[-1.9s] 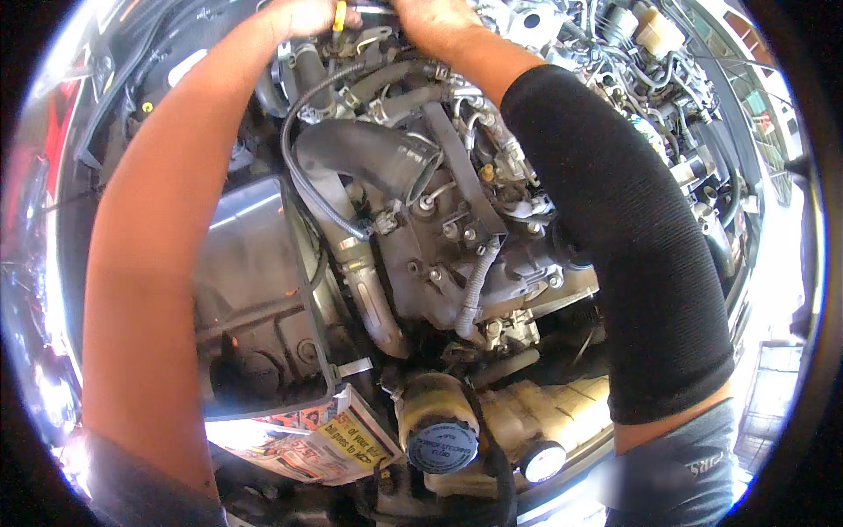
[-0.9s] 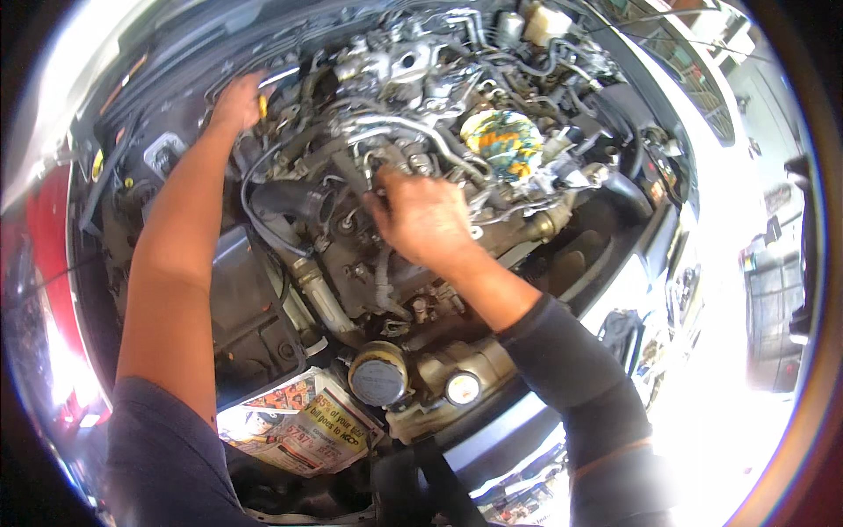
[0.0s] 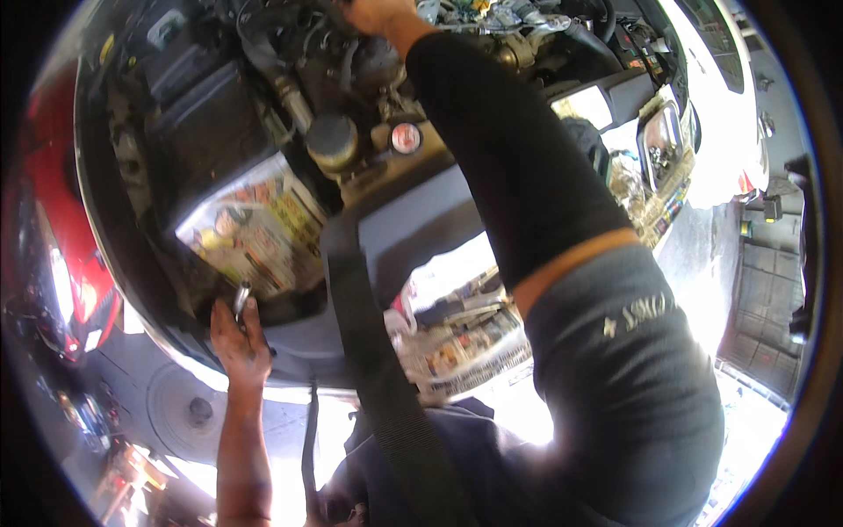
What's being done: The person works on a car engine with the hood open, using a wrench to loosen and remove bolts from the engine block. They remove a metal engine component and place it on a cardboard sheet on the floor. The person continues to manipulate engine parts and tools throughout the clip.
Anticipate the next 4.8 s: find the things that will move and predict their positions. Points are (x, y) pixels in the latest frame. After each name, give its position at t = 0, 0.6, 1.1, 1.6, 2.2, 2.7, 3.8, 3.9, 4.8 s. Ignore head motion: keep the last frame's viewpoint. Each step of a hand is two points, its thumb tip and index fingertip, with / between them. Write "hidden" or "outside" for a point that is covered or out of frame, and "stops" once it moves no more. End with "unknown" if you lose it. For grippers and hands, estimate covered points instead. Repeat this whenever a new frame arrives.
chrome socket with extension bar: (241, 302) (245, 297) (252, 291) (269, 298) (276, 291) (276, 286) (275, 288) (277, 287) (274, 296)
yellow and green patterned rag: (501, 13) (501, 13) (501, 13) (501, 13) outside hidden hidden hidden hidden
left hand: (246, 301)/(229, 298) (251, 306)/(243, 310) (255, 309)/(243, 306) (269, 314)/(255, 314) (277, 313)/(259, 313) stops
right hand: (343, 0)/outside (644, 158)/(651, 153) (534, 22)/(546, 10) outside outside (359, 113)/(364, 113) (379, 106)/(369, 113) (375, 102)/(367, 109) (353, 128)/(354, 137)

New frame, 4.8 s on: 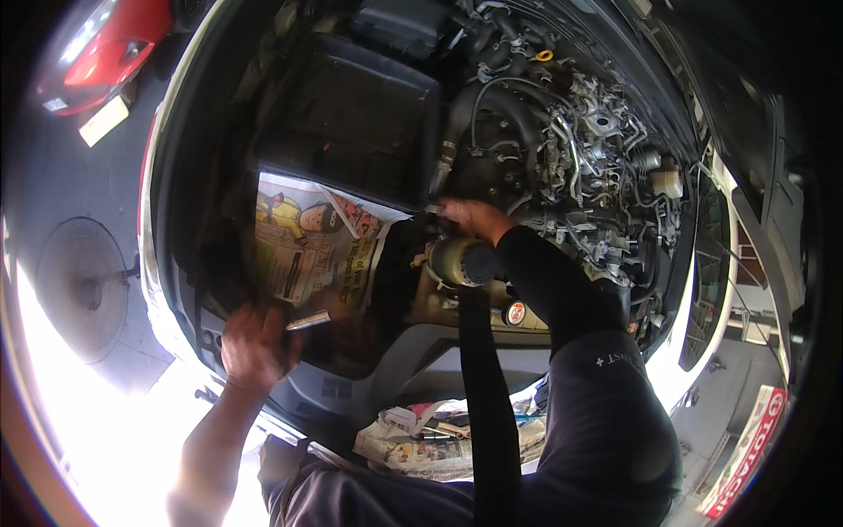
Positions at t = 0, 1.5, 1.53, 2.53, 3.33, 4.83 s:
chrome socket with extension bar: (307, 321) (262, 253) (261, 266) outside (358, 522) hidden
ratchet wrench with black handle: hidden (428, 415) (428, 416) (342, 466) (424, 499) (532, 83)
left hand: (296, 331)/(282, 318) (270, 281)/(252, 255) (277, 294)/(260, 268) outside (388, 522)/(386, 501) (566, 32)/(563, 34)
right hand: (429, 209)/(422, 214) (449, 421)/(463, 413) (449, 424)/(463, 415) (350, 482)/(337, 458) (468, 509)/(425, 487) (538, 226)/(561, 219)

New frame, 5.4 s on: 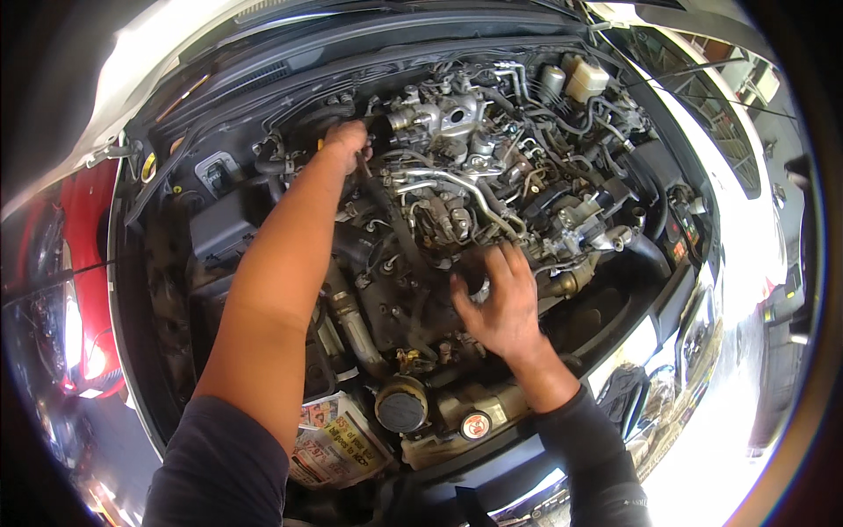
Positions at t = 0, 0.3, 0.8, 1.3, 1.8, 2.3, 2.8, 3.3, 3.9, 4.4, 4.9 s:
ratchet wrench with black handle: (370, 179) (366, 175) (350, 165) (352, 155) (348, 156) (348, 157) hidden hidden hidden hidden hidden
left hand: (361, 126)/(366, 127) (359, 128)/(367, 131) (368, 143)/(358, 146) (372, 141)/(371, 137) (369, 141)/(362, 152) (375, 135)/(376, 144) (378, 128)/(376, 135) (381, 128)/(383, 131) (377, 127)/(379, 131) (362, 150)/(356, 146) (371, 149)/(370, 144)
right hand: (454, 279)/(471, 249) (378, 206)/(400, 174) (362, 207)/(370, 181) (350, 201)/(355, 184) (354, 193)/(352, 182) (358, 195)/(356, 181) (362, 198)/(358, 180) (363, 197)/(359, 180) (361, 197)/(358, 180) (363, 193)/(361, 180) (356, 187)/(358, 178)

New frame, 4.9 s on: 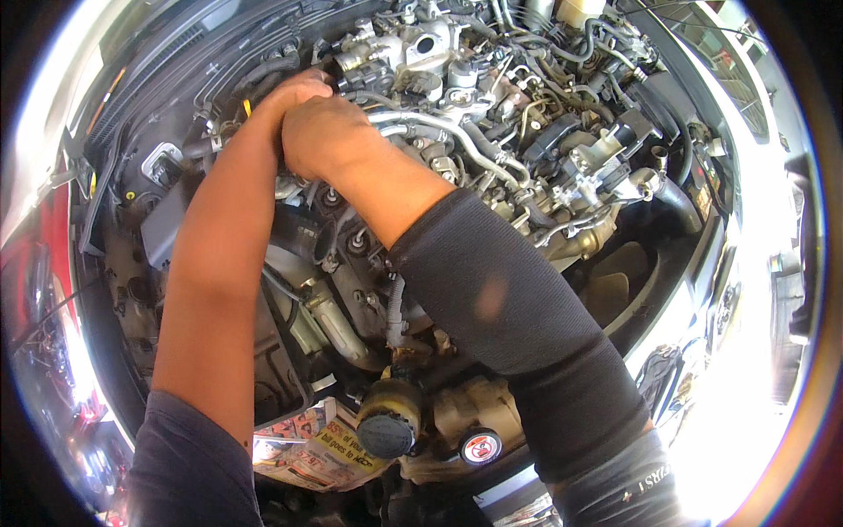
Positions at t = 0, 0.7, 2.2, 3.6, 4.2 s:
left hand: (328, 102)/(328, 97) (321, 105)/(319, 100) (312, 105)/(307, 99) (302, 94)/(291, 93) (317, 98)/(303, 103)
right hand: (304, 150)/(308, 139) (298, 104)/(307, 93) (296, 92)/(303, 65) (290, 73)/(314, 44) (272, 44)/(294, 37)

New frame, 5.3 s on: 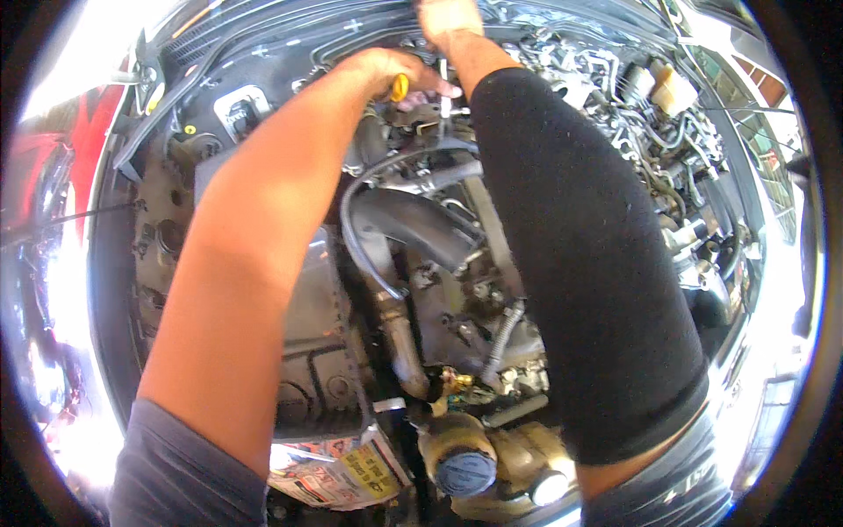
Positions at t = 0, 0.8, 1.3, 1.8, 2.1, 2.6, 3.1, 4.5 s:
ratchet wrench with black handle: (444, 63) (432, 46) (424, 47) (424, 50) (395, 95) (336, 204) (286, 325) (287, 331)
left hand: (442, 95)/(438, 98) (453, 96)/(439, 90) (440, 91)/(435, 91) (429, 75)/(426, 80) (429, 74)/(423, 84) (389, 97)/(373, 84) (280, 360)/(272, 338) (254, 361)/(252, 334)
right hand: (407, 16)/(422, 18) (474, 101)/(459, 87) (468, 98)/(452, 85) (465, 99)/(454, 89) (458, 101)/(457, 90) (467, 102)/(464, 90) (478, 104)/(448, 87) (488, 90)/(441, 75)

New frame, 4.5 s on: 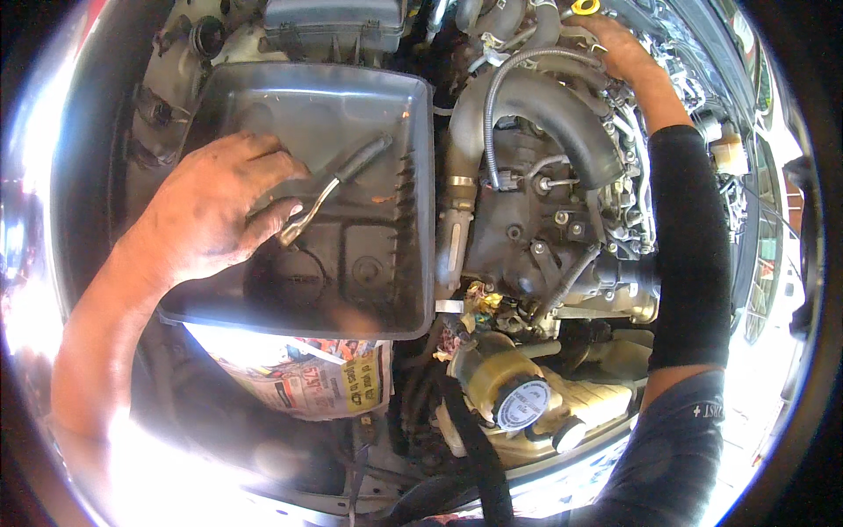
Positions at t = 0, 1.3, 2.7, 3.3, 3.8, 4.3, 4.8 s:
left hand: (280, 213)/(293, 176) (284, 217)/(295, 176) (281, 221)/(294, 180) (282, 211)/(293, 175) (279, 215)/(291, 176) (281, 218)/(290, 180) (286, 183)/(301, 153)
right hand: (602, 52)/(569, 15) (591, 52)/(567, 22) (595, 55)/(570, 26) (589, 51)/(570, 21) (601, 54)/(569, 17) (587, 50)/(570, 22) (586, 47)/(579, 27)

